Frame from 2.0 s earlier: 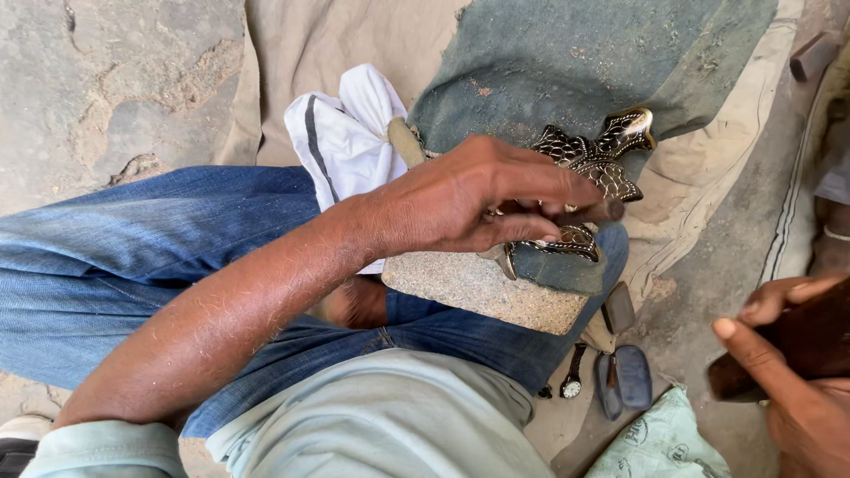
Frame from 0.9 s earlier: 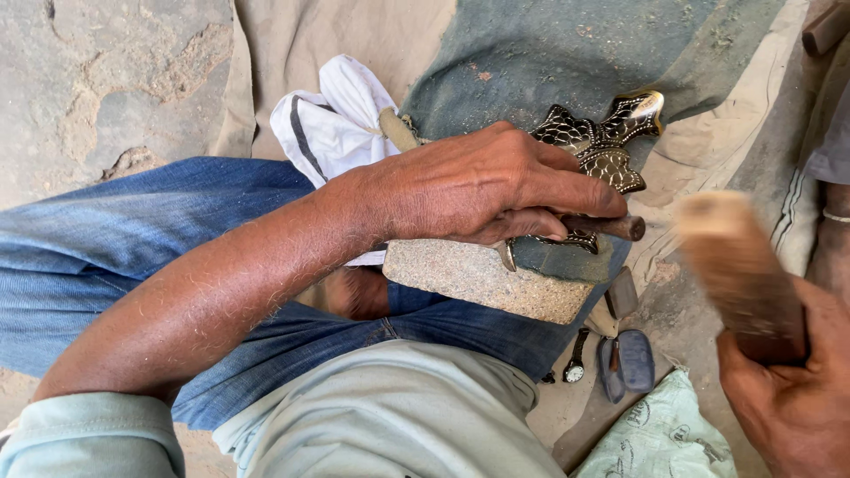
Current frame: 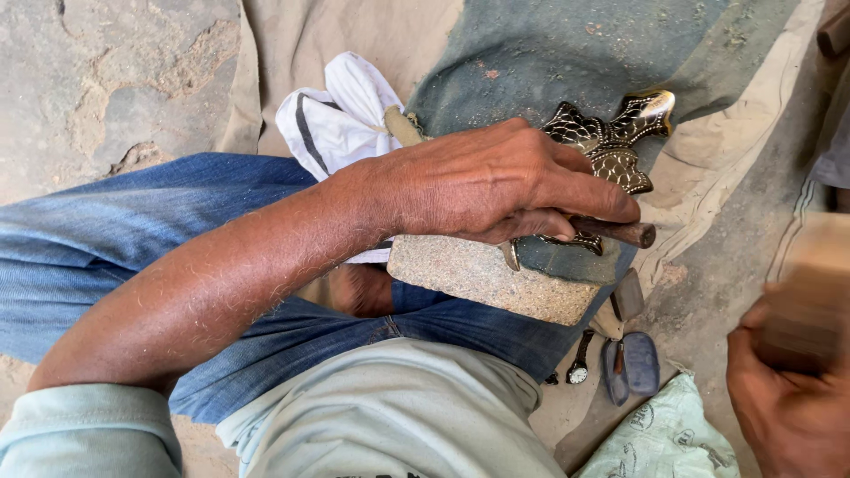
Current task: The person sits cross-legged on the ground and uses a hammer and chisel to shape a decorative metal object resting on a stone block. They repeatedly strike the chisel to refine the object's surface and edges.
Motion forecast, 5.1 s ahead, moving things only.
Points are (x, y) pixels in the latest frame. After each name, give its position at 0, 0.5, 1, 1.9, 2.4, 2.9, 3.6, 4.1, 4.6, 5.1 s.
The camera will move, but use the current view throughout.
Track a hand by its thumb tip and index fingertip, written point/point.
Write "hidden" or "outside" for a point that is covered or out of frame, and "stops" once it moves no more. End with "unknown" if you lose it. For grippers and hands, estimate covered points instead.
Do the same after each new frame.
dark metal chisel: (604, 228) (597, 228) (520, 184) (633, 192) (628, 184) (588, 167) (589, 174) (569, 169) (649, 200) (661, 218)
wooden mallet stick: (807, 303) (804, 356) (668, 386) (754, 334) hidden hidden hidden hidden (598, 353) (768, 332)
blue-grey hinged case: (631, 366) (631, 366) (631, 366) (631, 366) (631, 366) (637, 427) (615, 444) (619, 436) stops
wristwatch with dark strap: (578, 373) (578, 373) (578, 373) (578, 373) (578, 385) (579, 397) (542, 436) (554, 438) (568, 441) (568, 441)
left hand: (578, 247)/(637, 216) (569, 248)/(628, 211) (480, 210)/(492, 185) (611, 229)/(653, 170) (607, 221)/(645, 164) (572, 212)/(597, 164) (572, 217)/(594, 170) (557, 211)/(574, 173) (618, 237)/(665, 179) (630, 247)/(697, 193)
right hand: (727, 323)/(754, 305) (731, 321)/(756, 315) (618, 384)/(638, 371) (694, 325)/(739, 303) (574, 342)/(587, 331) (571, 388)/(588, 373) (547, 396)/(576, 376) (537, 368)/(573, 334) (583, 352)/(584, 350) (680, 331)/(716, 318)

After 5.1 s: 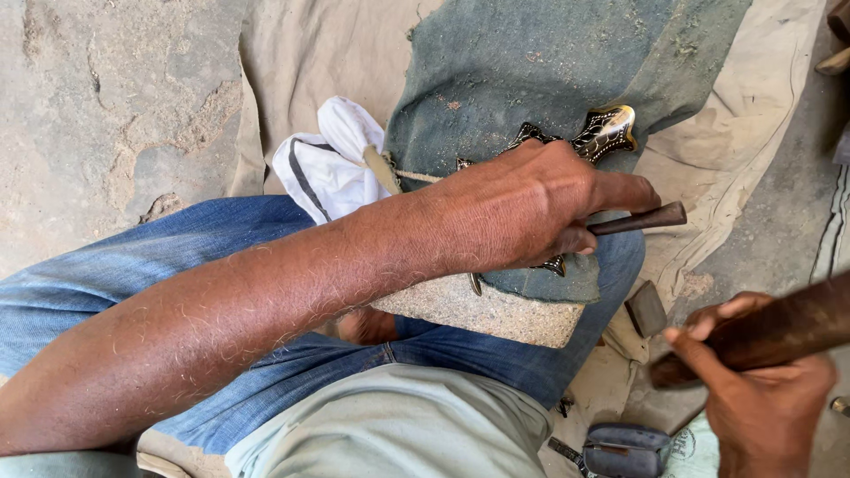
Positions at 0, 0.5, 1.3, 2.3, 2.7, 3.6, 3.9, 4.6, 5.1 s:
dark metal chisel: (624, 223) (621, 225) (618, 232) (606, 234) (606, 236) (597, 244) (611, 236) (615, 238) (616, 243)
wooden mallet stick: (777, 332) (804, 267) (770, 274) (744, 274) (785, 349) (782, 357) (746, 329) (733, 284) (763, 345)
left hand: (596, 255)/(659, 194) (593, 257)/(658, 199) (586, 260)/(659, 208) (578, 263)/(644, 206) (580, 264)/(654, 207) (569, 269)/(647, 222) (583, 266)/(645, 211) (585, 271)/(658, 214) (582, 267)/(659, 220)
right hand: (682, 335)/(719, 320) (740, 330)/(772, 311) (716, 330)/(744, 310) (704, 331)/(728, 310) (718, 329)/(755, 305) (703, 341)/(740, 321) (665, 328)/(696, 320) (688, 338)/(712, 312) (691, 337)/(715, 323)

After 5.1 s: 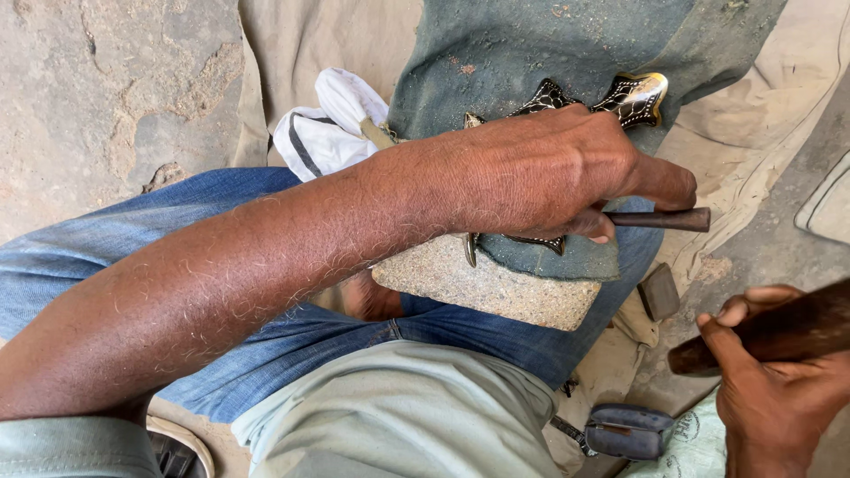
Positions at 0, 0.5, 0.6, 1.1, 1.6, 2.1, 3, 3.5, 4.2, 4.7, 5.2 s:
dark metal chisel: (641, 219) (668, 184) (632, 202) (632, 235) (631, 236) (635, 237) (634, 232) (633, 229) (546, 217) (486, 209) (507, 147)
wooden mallet stick: (790, 332) (739, 324) (706, 318) (817, 384) (805, 296) (835, 334) (819, 281) (806, 282) (704, 384) (715, 367) (730, 345)
left hand: (603, 245)/(692, 194) (630, 229)/(706, 138) (603, 238)/(665, 166) (594, 255)/(680, 206) (598, 263)/(677, 213) (593, 260)/(679, 204) (595, 260)/(681, 208) (592, 253)/(676, 199) (511, 405)/(539, 393) (478, 267)/(473, 234) (507, 187)/(514, 157)
right hand: (710, 322)/(739, 308) (647, 329)/(677, 313) (644, 331)/(672, 311) (731, 362)/(762, 350) (744, 358)/(778, 336) (742, 338)/(772, 325) (742, 328)/(769, 316) (733, 334)/(764, 323) (668, 315)/(695, 305) unknown

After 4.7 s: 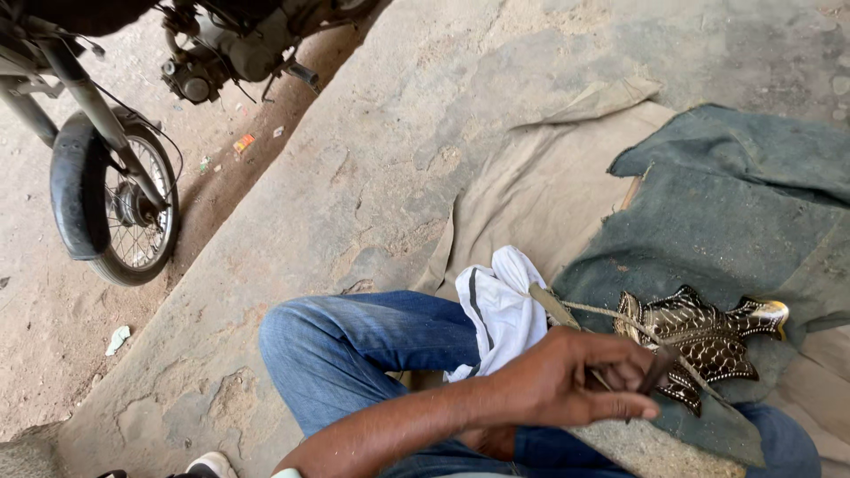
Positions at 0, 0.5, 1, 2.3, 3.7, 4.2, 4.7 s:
dark metal chisel: (653, 376) (675, 334) (748, 366) stops
left hand: (645, 421)/(638, 394) (673, 363)/(680, 342) (731, 393)/(777, 350) (729, 394)/(768, 351) (727, 399)/(763, 353) stops

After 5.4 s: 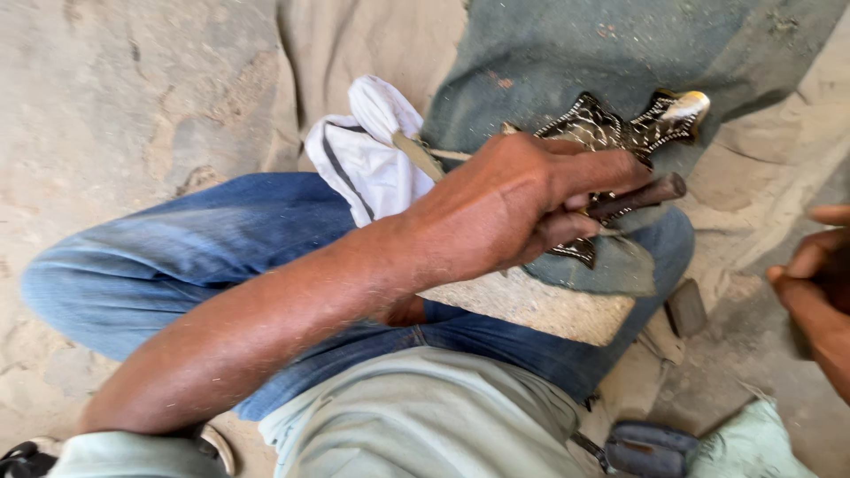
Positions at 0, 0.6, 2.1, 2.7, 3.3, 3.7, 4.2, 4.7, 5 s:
dark metal chisel: (627, 200) (625, 197) (616, 202) (613, 201) (614, 205) (602, 220) (611, 206) (608, 205) (604, 209)
wooden mallet stick: (834, 285) (838, 200) (792, 212) (802, 187) (782, 202) (781, 236) outside outside (791, 217)
left hand: (597, 236)/(646, 174) (604, 234)/(645, 174) (589, 238)/(626, 182) (591, 234)/(632, 176) (590, 238)/(627, 182) (582, 246)/(613, 193) (588, 237)/(620, 183) (591, 236)/(622, 178) (584, 240)/(611, 189)
right hand: (771, 267)/(782, 266) (761, 261)/(772, 233) (794, 287)/(812, 265) (797, 271)/(814, 258) (807, 271)/(818, 268) (820, 298)/(841, 288) (840, 283)/outside (839, 283)/outside (830, 276)/(841, 304)

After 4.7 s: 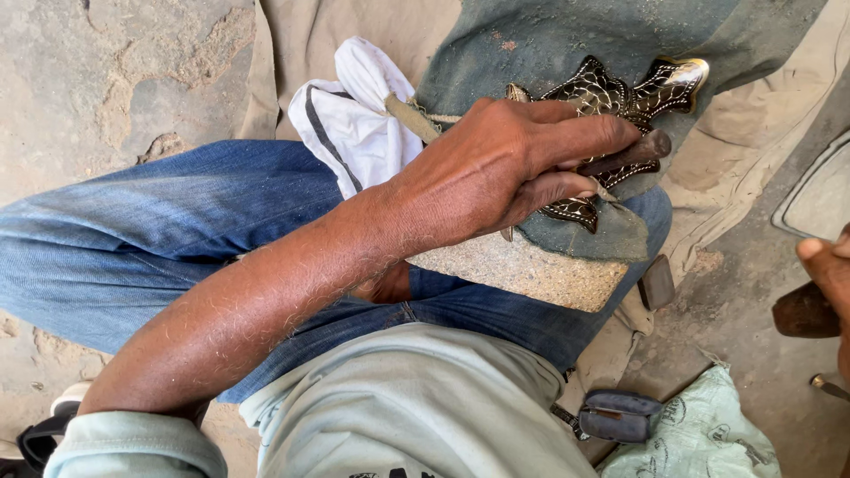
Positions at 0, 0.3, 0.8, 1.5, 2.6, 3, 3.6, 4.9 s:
dark metal chisel: (616, 159) (612, 164) (614, 166) (613, 172) (608, 184) (570, 102) (595, 167) (594, 167)
wooden mallet stick: (810, 309) (759, 189) (813, 185) hidden (805, 372) (777, 375) (789, 261) (753, 169)
left hand: (598, 192)/(632, 131) (590, 196)/(621, 142) (588, 202)/(624, 142) (594, 208)/(624, 154) (590, 217)/(620, 170) (577, 169)/(553, 135) (573, 206)/(611, 146) (567, 205)/(600, 145)
right hand: (800, 249)/(811, 275) (792, 243)/(800, 268) (787, 249)/(798, 271) (817, 276)/(822, 287) (816, 314)/(813, 327) (775, 332)/(800, 305) (714, 305)/(720, 288) (709, 282)/(734, 273)

